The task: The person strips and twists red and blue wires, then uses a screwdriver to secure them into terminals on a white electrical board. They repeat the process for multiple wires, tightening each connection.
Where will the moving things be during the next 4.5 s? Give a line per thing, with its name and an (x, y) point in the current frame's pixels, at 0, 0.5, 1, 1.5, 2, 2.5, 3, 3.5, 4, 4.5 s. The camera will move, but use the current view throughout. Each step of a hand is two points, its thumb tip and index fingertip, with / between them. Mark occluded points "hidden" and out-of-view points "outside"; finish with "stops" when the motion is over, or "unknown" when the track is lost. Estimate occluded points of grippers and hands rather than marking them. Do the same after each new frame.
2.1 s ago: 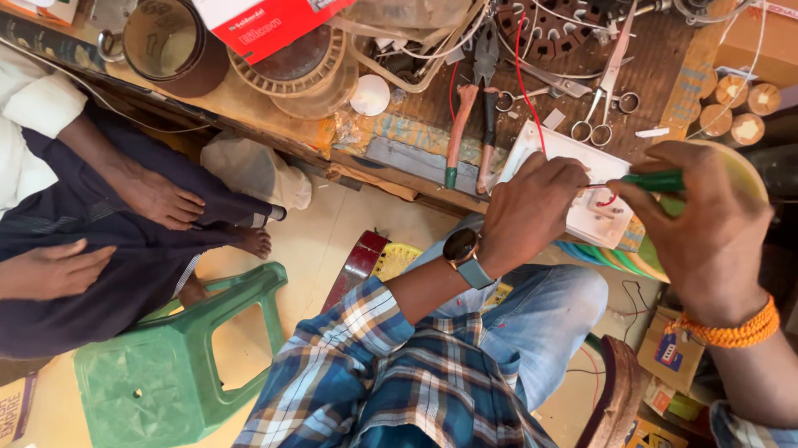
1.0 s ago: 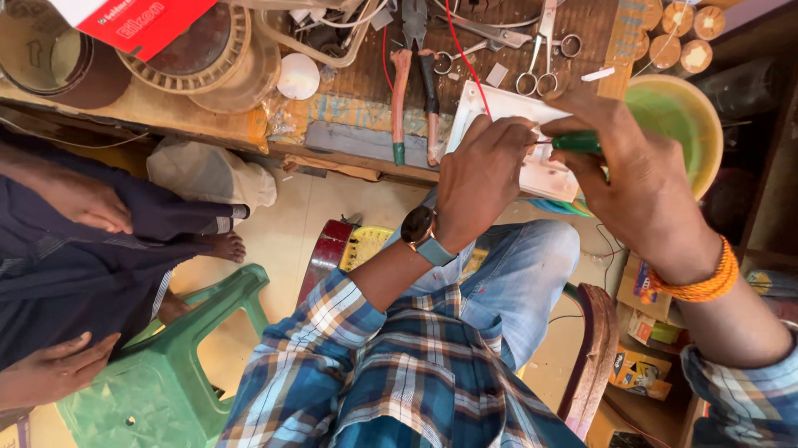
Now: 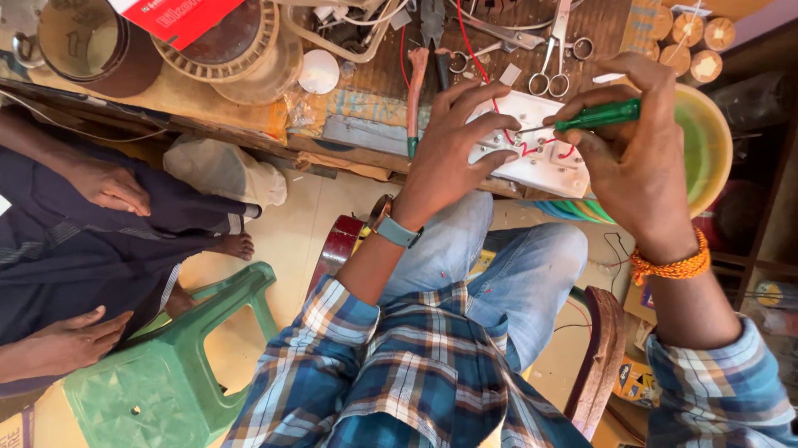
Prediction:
green-handled screwdriver: (591, 117) (580, 119) (577, 106) (556, 104) (553, 107) (537, 114) (552, 111) (553, 118) (461, 210) (446, 239)
white electrical switchboard: (534, 142) (533, 143) (536, 140) (530, 135) (532, 136) (525, 137) (532, 134) (538, 134) (569, 138) (545, 128)
left hand: (512, 159)/(514, 129) (503, 152)/(520, 129) (504, 151)/(521, 132) (509, 151)/(519, 130) (513, 152)/(520, 129) (513, 149)/(518, 127) (511, 147)/(518, 126) (512, 149)/(517, 126) (503, 141)/(512, 99) (519, 129)/(526, 91)
right hand: (573, 132)/(612, 67) (570, 136)/(584, 88) (572, 131)/(571, 78) (548, 105)/(562, 70) (562, 102)/(580, 76) (547, 115)/(553, 93) (569, 101)/(577, 89) (580, 110)/(582, 95) (483, 120)/(483, 111) (472, 242)/(474, 222)

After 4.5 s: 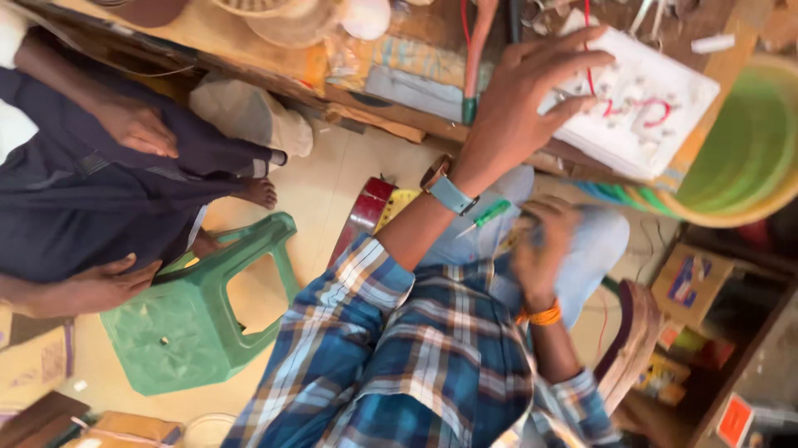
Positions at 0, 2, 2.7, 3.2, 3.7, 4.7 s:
green-handled screwdriver: (486, 215) hidden hidden hidden (564, 424) hidden
short red wire: hidden hidden (536, 230) hidden hidden (625, 258)
left hand: (592, 99)/(611, 54) outside (538, 241)/(541, 231) (515, 287)/(524, 285) (517, 277)/(523, 279) (613, 274)/(617, 249)
right hand: (514, 222)/(519, 201) (531, 233)/(530, 222) (531, 239)/(551, 223) unknown

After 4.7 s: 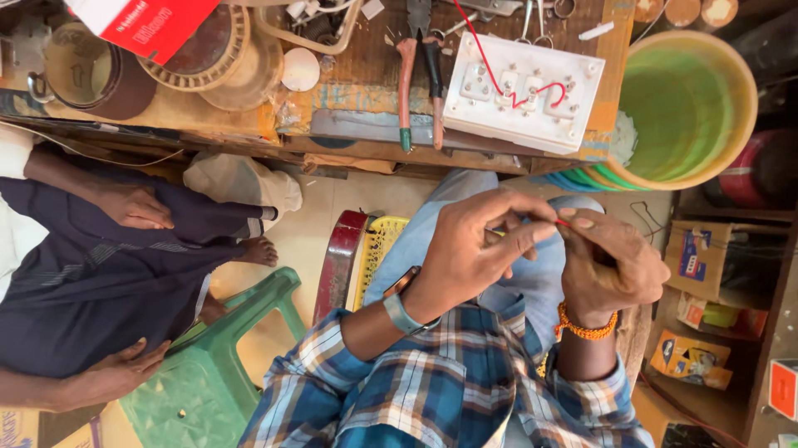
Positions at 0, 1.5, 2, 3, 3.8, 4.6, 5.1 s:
green-handled screwdriver: hidden (540, 281) (529, 293) hidden (681, 402) hidden hidden
short red wire: (562, 223) (555, 229) (529, 236) hidden hidden (563, 247) (572, 256)
left hand: (548, 236)/(549, 214) (544, 231)/(556, 220) (518, 228)/(521, 224) (426, 218)/(486, 255) (376, 239)/(447, 261) (542, 253)/(544, 238) (549, 257)/(549, 249)
right hand: (563, 213)/(588, 222) (562, 230)/(564, 229) (537, 241)/(534, 234) unknown

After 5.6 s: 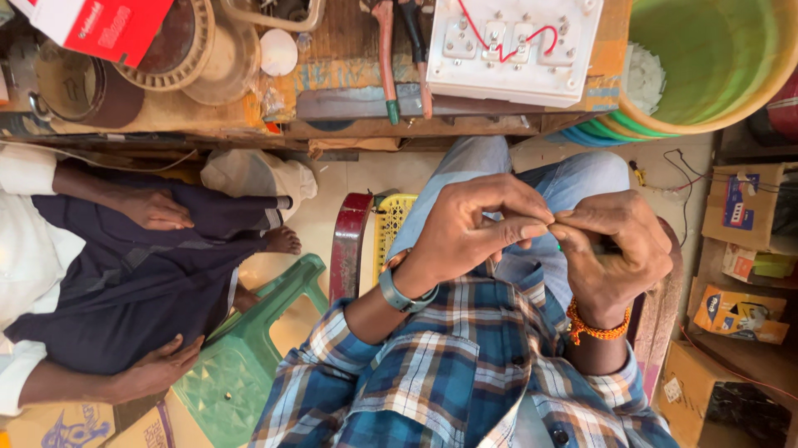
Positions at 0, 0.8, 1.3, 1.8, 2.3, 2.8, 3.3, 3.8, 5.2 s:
green-handled screwdriver: hidden (563, 248) (542, 249) (530, 262) (515, 256) (503, 293) (531, 246) (524, 222) (516, 246)
white electrical switchboard: (512, 45) (512, 45) (512, 45) (512, 45) (512, 45) (512, 45) (512, 45) (506, 8) (490, 4)
short red wire: (554, 221) (554, 216) (550, 185) (536, 193) (514, 183) (456, 93) hidden hidden hidden
left hand: (537, 228)/(546, 217) (540, 224)/(546, 208) (536, 181)/(536, 166) (524, 198)/(527, 188) (504, 180)/(521, 170) (448, 108)/(439, 95) (481, 30)/(476, 9) (472, 33)/(475, 8) (461, 39)/(459, 26)
right hand: (543, 217)/(571, 215) (556, 214)/(595, 194) (551, 190)/(556, 188) (531, 201)/(537, 196) (509, 189)/(518, 187) (519, 227)/(504, 196) (529, 205)/(519, 202) (516, 191)/(508, 189) (510, 246)/(514, 232)

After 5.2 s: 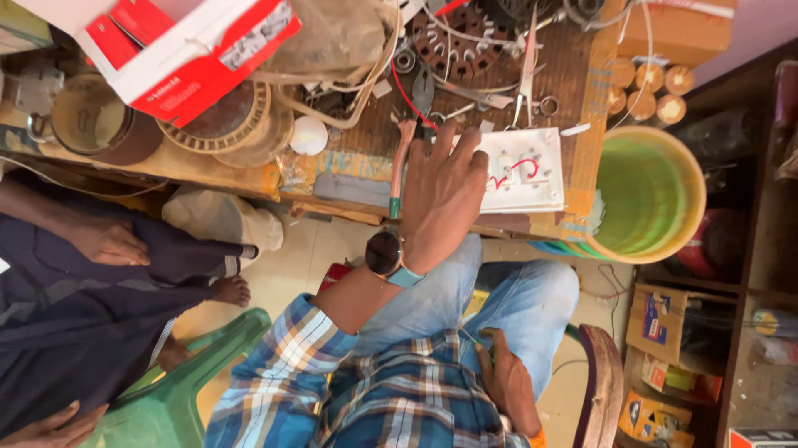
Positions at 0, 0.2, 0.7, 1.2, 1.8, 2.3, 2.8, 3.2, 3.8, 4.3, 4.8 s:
green-handled screwdriver: (481, 346) (489, 346) (594, 271) (559, 160) (545, 164) (523, 166) (509, 169) (535, 155) (517, 166) (515, 168) (532, 150)
left hand: (472, 175)/(472, 164) (477, 169)/(473, 166) (477, 174)/(471, 170) (480, 177)/(476, 169) (480, 177)/(484, 164) (480, 177)/(484, 164) (484, 175)/(487, 164) (484, 175)/(486, 165) (483, 177)/(486, 166) (485, 175)/(487, 164) (490, 182)/(484, 159)
right hand: (477, 345)/(480, 331) (491, 357)/(492, 338) (586, 277)/(633, 243) (540, 163)/(588, 141) (520, 154)/(565, 149) (505, 172)/(524, 151) (500, 180)/(511, 161) (509, 161)/(531, 127) (518, 178)/(511, 126) (507, 178)/(511, 144) (504, 158)/(536, 125)

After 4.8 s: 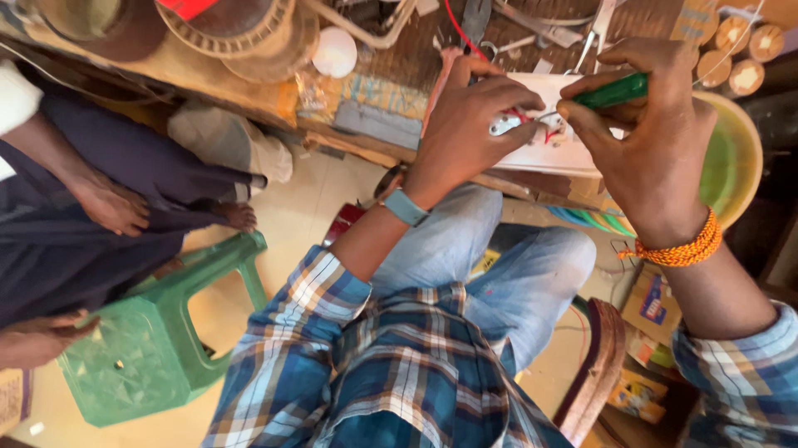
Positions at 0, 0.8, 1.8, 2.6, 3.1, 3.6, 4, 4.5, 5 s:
green-handled screwdriver: (603, 95) (611, 168) (568, 85) (562, 87) (559, 89) (567, 91) (564, 90) (565, 85) (573, 92)
white electrical switchboard: (554, 127) (547, 134) (537, 123) (543, 134) (540, 129) stops
short red wire: (515, 117) (496, 107) (521, 85) (516, 92) (514, 92) (516, 93) (517, 89) (518, 91) (527, 115)
long red wire: (459, 27) (478, 83) (518, 232) stops
left hand: (537, 130)/(536, 102) (455, 82)/(458, 68) (388, 323)/(429, 288) (508, 97)/(503, 83) (484, 106)/(502, 90) (497, 129)/(497, 108) (505, 123)/(498, 105) (507, 121)/(493, 96) (502, 138)/(510, 98)
right hand: (564, 102)/(618, 62) (561, 146)/(574, 116) (531, 94)/(534, 81) (525, 99)/(529, 83) (523, 97)/(529, 84) (525, 102)/(530, 90) (529, 97)/(538, 84) (533, 92)/(540, 82) (542, 108)/(543, 104)

